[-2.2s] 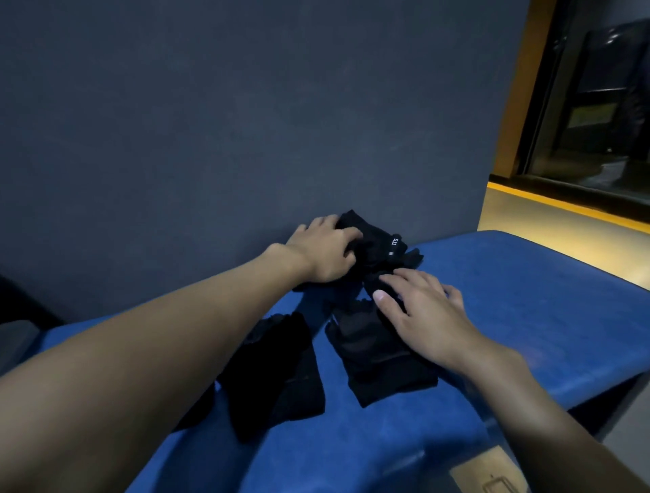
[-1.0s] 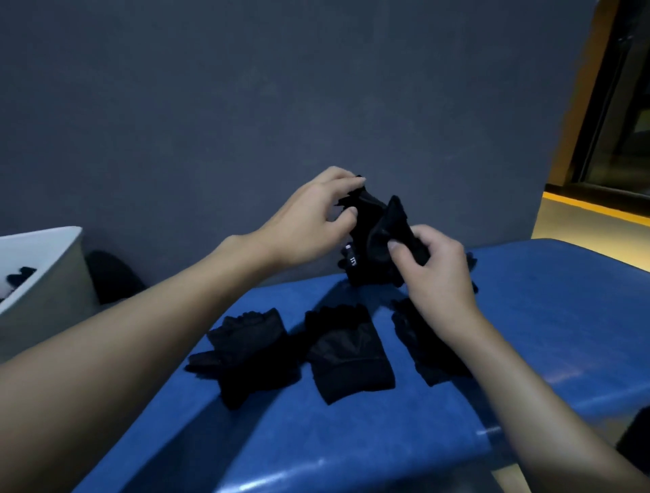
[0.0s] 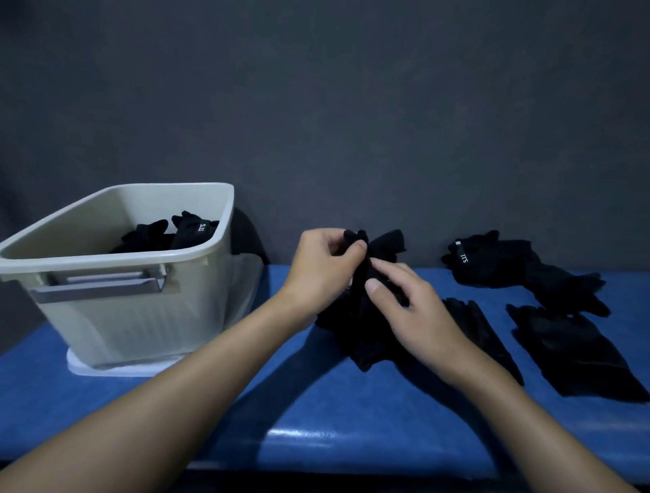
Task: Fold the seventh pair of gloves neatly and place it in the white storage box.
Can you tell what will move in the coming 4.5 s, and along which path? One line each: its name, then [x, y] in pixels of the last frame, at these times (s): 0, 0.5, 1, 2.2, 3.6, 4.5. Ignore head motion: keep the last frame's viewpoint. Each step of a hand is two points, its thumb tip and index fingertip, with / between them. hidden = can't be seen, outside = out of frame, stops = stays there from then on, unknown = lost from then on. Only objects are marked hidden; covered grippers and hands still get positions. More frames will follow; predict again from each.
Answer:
black fingerless glove with white logo: [370, 276] [379, 256] [376, 299] [383, 312] [371, 322] [372, 321]
left hand: [360, 243]/[360, 260] [349, 233]/[368, 230] [339, 290]/[338, 278] [373, 325]/[377, 310] [363, 348]/[363, 334] [358, 323]/[355, 312]
right hand: [368, 280]/[361, 257] [390, 271]/[399, 252] [383, 292]/[388, 268] [398, 330]/[388, 311] [390, 355]/[377, 323] [393, 303]/[383, 296]

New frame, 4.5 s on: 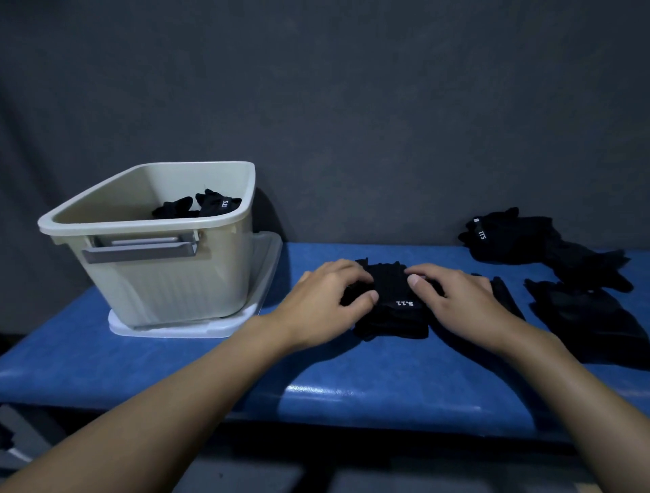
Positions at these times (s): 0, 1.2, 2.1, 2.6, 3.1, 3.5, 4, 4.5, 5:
black fingerless glove with white logo: [389, 292] [385, 291] [382, 290] [383, 290] [371, 287] [365, 283] [369, 285] [382, 284] [381, 282]
left hand: [377, 291]/[373, 283] [373, 309]/[361, 276] [376, 303]/[360, 276] [375, 294]/[358, 274] [340, 282]/[338, 277] [336, 277]/[334, 273] [343, 274]/[336, 275] [351, 268]/[359, 261] [358, 274]/[357, 252]
right hand: [411, 274]/[400, 269] [405, 262]/[407, 285] [407, 272]/[401, 285] [408, 280]/[401, 273] [366, 320]/[358, 281] [386, 297]/[371, 278] [371, 315]/[366, 285] [398, 262]/[397, 286] [401, 262]/[395, 287]

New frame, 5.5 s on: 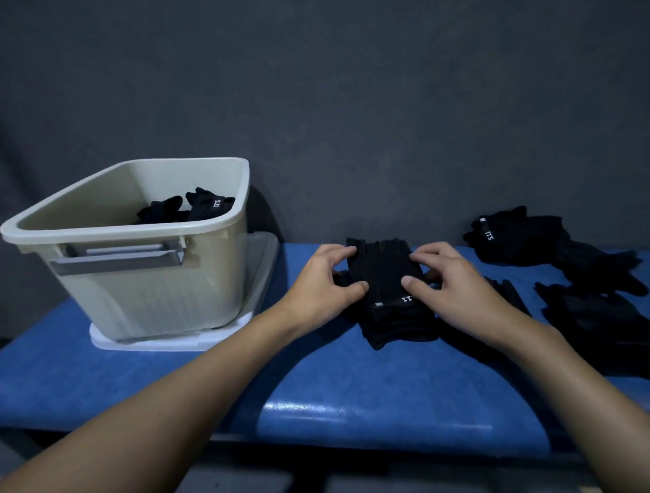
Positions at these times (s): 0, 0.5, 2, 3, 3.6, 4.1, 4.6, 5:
black fingerless glove with white logo: [385, 274] [383, 292] [385, 295] [387, 299] [382, 298] [383, 305] [386, 310] [406, 259]
black fingerless glove: [394, 325] [394, 325] hidden [395, 329] [388, 323] [390, 330] [395, 342] [415, 299]
left hand: [365, 282]/[354, 246] [379, 306]/[366, 269] [384, 340]/[391, 294] [370, 302]/[362, 294] [368, 294]/[354, 295] [371, 300]/[365, 282] [374, 309]/[375, 276] [381, 247]/[355, 202]
right hand: [402, 278]/[405, 258] [396, 301]/[387, 281] [404, 337]/[389, 299] [403, 291]/[405, 304] [395, 285]/[405, 292] [386, 299]/[390, 275] [388, 312]/[376, 261] [415, 268]/[417, 215]

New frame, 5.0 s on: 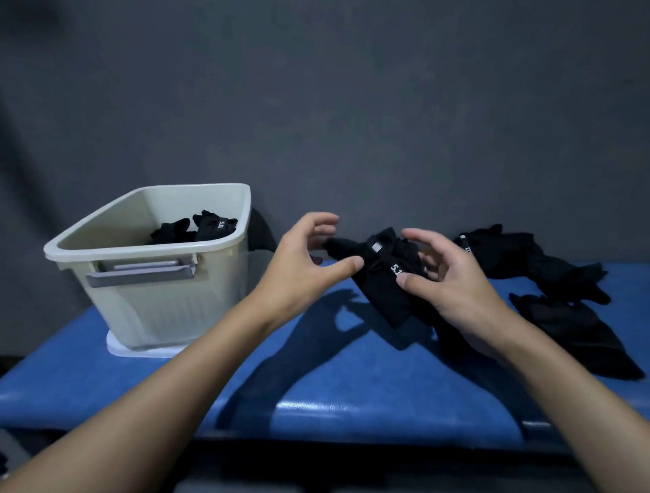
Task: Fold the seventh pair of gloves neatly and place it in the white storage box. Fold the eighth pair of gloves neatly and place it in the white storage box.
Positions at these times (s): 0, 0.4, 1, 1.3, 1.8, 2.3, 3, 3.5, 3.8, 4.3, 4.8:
black fingerless glove with white logo: [386, 272] [327, 209] [189, 156] [191, 186] [148, 239] [153, 253] [146, 250] [154, 259] [153, 259] [147, 246] hidden
black fingerless glove: [391, 305] [331, 255] [203, 197] [195, 217] hidden hidden hidden hidden hidden hidden hidden
left hand: [364, 262]/[342, 223] [321, 187]/[289, 153] [176, 127]/[156, 95] [130, 177]/[139, 178] [92, 197]/[125, 200] [85, 205]/[122, 202] [87, 206]/[126, 205] [87, 206]/[126, 205] [90, 207]/[127, 207] [93, 187]/[120, 189] [236, 180]/[249, 189]
right hand: [394, 280]/[395, 234] [341, 228]/[348, 174] [193, 153]/[193, 108] [186, 181]/[184, 141] [138, 234]/[146, 225] [144, 263]/[149, 237] [143, 267]/[122, 233] [144, 269]/[138, 250] [145, 267]/[143, 246] [146, 238]/[149, 220] [266, 213]/[264, 210]

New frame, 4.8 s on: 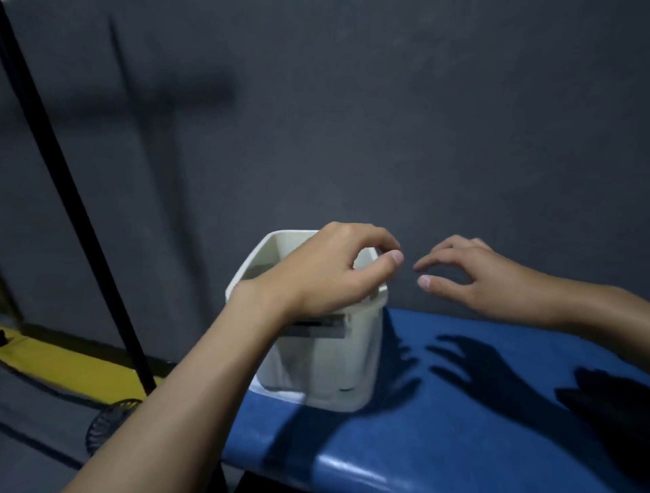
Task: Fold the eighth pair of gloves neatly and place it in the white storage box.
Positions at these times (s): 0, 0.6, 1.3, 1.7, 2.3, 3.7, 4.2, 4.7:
black fingerless glove with white logo: hidden outside outside outside outside [634, 362] [624, 375] [618, 364]
left hand: [396, 250]/[401, 256] [617, 433]/[610, 422] [624, 461]/[621, 437] [611, 419]/[593, 412] [604, 378]/[588, 381] [591, 337]/[581, 323] [588, 369]/[615, 334] [575, 352]/[584, 324]
right hand: [417, 281]/[404, 272] [649, 446]/[633, 405] [647, 475]/[625, 419] outside [649, 368]/outside outside [642, 378]/[648, 344] [634, 378]/[635, 354]

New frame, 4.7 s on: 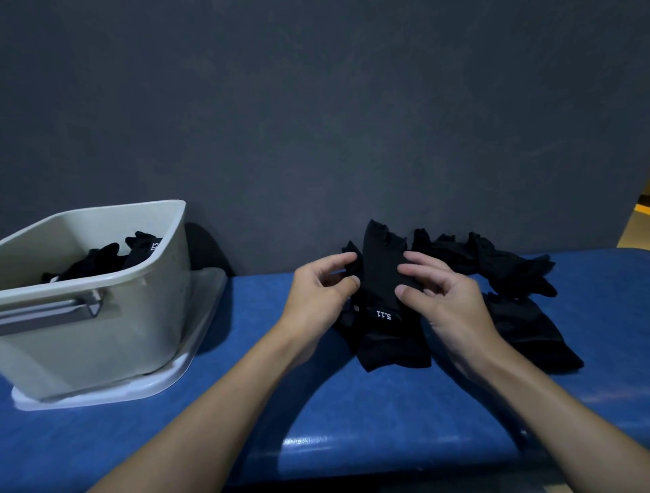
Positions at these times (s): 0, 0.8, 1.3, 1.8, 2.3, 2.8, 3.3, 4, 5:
black fingerless glove with white logo: [382, 280] [381, 278] [374, 275] [376, 291] [375, 293] [380, 316] [382, 320] [380, 327] [384, 329]
left hand: [357, 278]/[362, 252] [364, 277]/[359, 241] [343, 280]/[343, 249] [359, 285]/[346, 250] [367, 304]/[339, 263] [362, 323]/[357, 309] [373, 331]/[361, 319] [370, 339]/[352, 307] [373, 353]/[367, 312]
right hand: [395, 289]/[394, 269] [410, 272]/[397, 260] [419, 272]/[402, 262] [405, 285]/[406, 252] [404, 286]/[407, 255] [392, 303]/[390, 282] [392, 321]/[389, 288] [396, 326]/[398, 287] [394, 335]/[391, 298]

